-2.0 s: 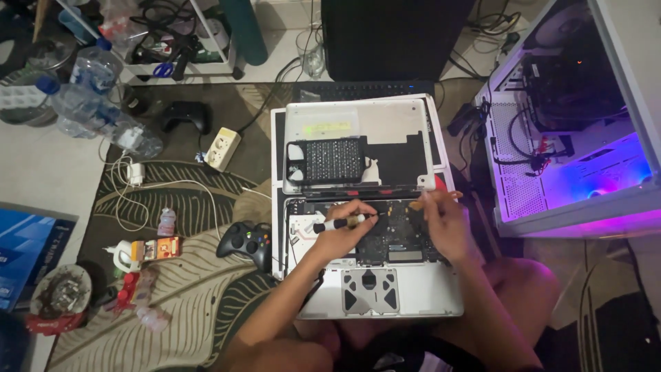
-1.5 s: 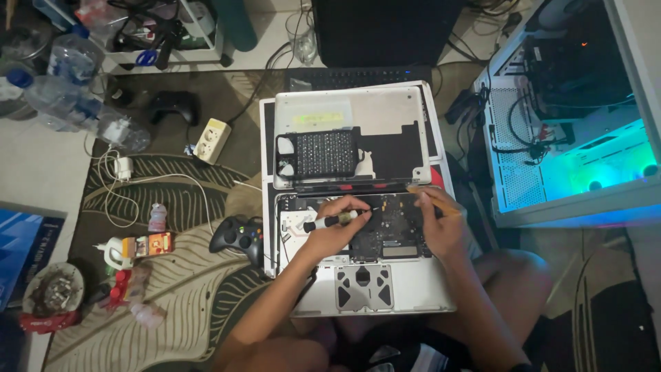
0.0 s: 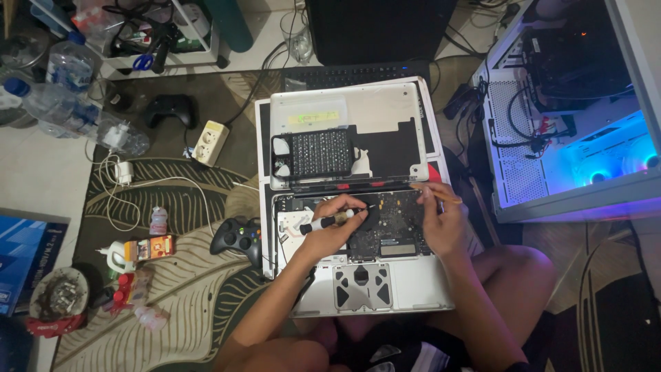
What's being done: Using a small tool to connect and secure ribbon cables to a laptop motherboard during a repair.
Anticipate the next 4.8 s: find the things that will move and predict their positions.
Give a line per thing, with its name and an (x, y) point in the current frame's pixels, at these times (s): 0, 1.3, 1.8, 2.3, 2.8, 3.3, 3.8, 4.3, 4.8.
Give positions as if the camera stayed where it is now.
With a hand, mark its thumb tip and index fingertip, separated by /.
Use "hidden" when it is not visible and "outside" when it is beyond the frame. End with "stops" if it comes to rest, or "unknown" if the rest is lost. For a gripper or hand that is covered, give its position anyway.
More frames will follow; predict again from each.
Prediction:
small orange-handled brush: (436, 192) (443, 202) (445, 201) (433, 204) (426, 208) (419, 208) (406, 217) (409, 217) (419, 210)
left hand: (362, 214)/(363, 208) (357, 206)/(355, 197) stops
right hand: (425, 190)/(420, 189) (437, 195)/(431, 203) (438, 194)/(430, 206) (422, 197)/(420, 211) (414, 198)/(412, 216) (408, 204)/(406, 216) (397, 213)/(397, 224) (394, 216)/(396, 226) (408, 207)/(407, 218)

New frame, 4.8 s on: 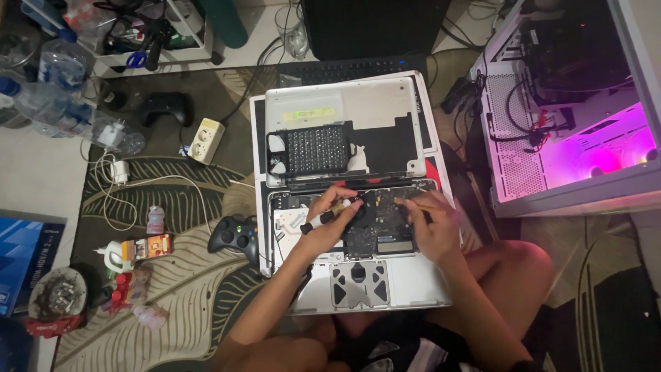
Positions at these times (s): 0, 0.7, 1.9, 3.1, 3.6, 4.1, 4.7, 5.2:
small orange-handled brush: (419, 206) (433, 202) (437, 203) (449, 245) (443, 248) (441, 248) (418, 246) (414, 246)
right hand: (408, 203)/(407, 214) (422, 196)/(418, 208) (427, 193)/(420, 207) (432, 231)/(431, 249) (434, 243)/(422, 243) (433, 243)/(427, 244) (412, 243)/(410, 246) (403, 248)/(399, 244)

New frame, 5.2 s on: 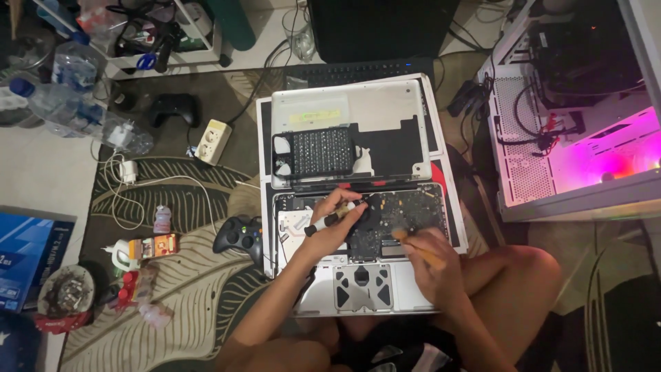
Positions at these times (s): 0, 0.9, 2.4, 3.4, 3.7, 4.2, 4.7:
small orange-handled brush: (418, 249) (415, 244) (407, 251) (405, 254) (404, 253) (404, 252) (400, 238)
right hand: (407, 251)/(402, 247) (402, 236)/(406, 245) (396, 246)/(396, 253) (392, 250)/(395, 263) (392, 248)/(391, 257) (394, 247)/(394, 256) (382, 239)/(389, 244)

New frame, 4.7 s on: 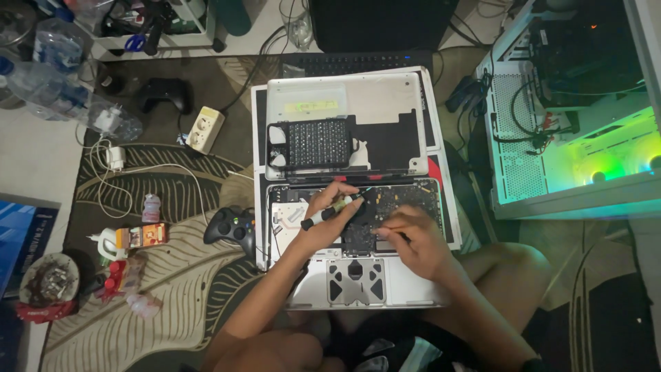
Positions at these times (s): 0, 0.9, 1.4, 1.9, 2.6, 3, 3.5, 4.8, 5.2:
small orange-handled brush: (396, 230) (368, 241) (378, 236) (393, 226) (403, 219) (413, 224) (409, 225) (409, 217) (403, 226)
right hand: (378, 231)/(384, 236) (357, 245)/(353, 243) (363, 239)/(367, 246) (375, 225)/(378, 234) (390, 217)/(391, 229) (397, 221)/(397, 233) (397, 221)/(397, 237) (396, 220)/(392, 215) (390, 227)/(386, 229)

